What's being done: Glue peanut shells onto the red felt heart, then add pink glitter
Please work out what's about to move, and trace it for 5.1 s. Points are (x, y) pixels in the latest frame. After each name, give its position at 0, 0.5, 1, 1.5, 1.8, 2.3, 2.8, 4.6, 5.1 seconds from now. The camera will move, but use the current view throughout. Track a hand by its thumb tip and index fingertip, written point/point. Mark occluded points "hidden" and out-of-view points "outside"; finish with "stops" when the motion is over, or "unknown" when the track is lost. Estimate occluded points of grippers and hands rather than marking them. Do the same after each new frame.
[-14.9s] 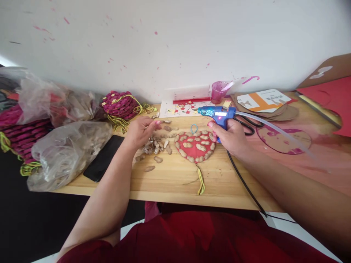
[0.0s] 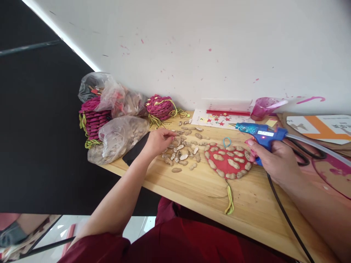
left hand: (172, 137)/(176, 136) (177, 140)/(178, 140) (178, 138)/(179, 138) (181, 139)/(180, 140) (188, 138)/(187, 137) (192, 142)/(191, 136) (184, 135)/(182, 130) (174, 143)/(177, 143) (179, 146)/(184, 147)

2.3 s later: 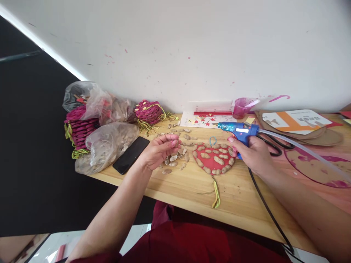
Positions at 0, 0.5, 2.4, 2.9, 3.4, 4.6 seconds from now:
left hand: (178, 143)/(177, 138) (172, 137)/(170, 132) (163, 145)/(166, 146) (168, 148)/(173, 148) (170, 146)/(172, 147) (175, 141)/(177, 141)

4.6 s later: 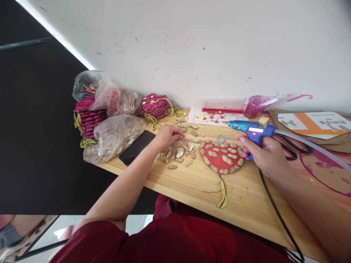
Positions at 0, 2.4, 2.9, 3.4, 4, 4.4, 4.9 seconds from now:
left hand: (181, 137)/(183, 137) (184, 147)/(186, 148) (182, 145)/(184, 144) (189, 156)/(190, 155) (185, 154)/(186, 154) (186, 158)/(187, 158) (181, 149)/(183, 149)

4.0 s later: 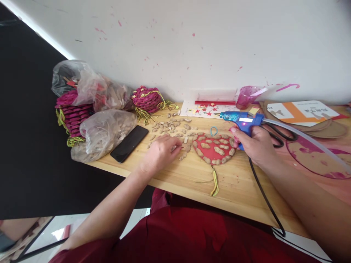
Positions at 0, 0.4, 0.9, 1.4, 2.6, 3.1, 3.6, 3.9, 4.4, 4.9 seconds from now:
left hand: (178, 147)/(179, 147) (179, 151)/(180, 151) (174, 142)/(176, 143) (178, 145)/(179, 146) (102, 119)/(103, 119) (63, 76)/(69, 78) (158, 156)/(160, 147) (156, 157)/(159, 152) stops

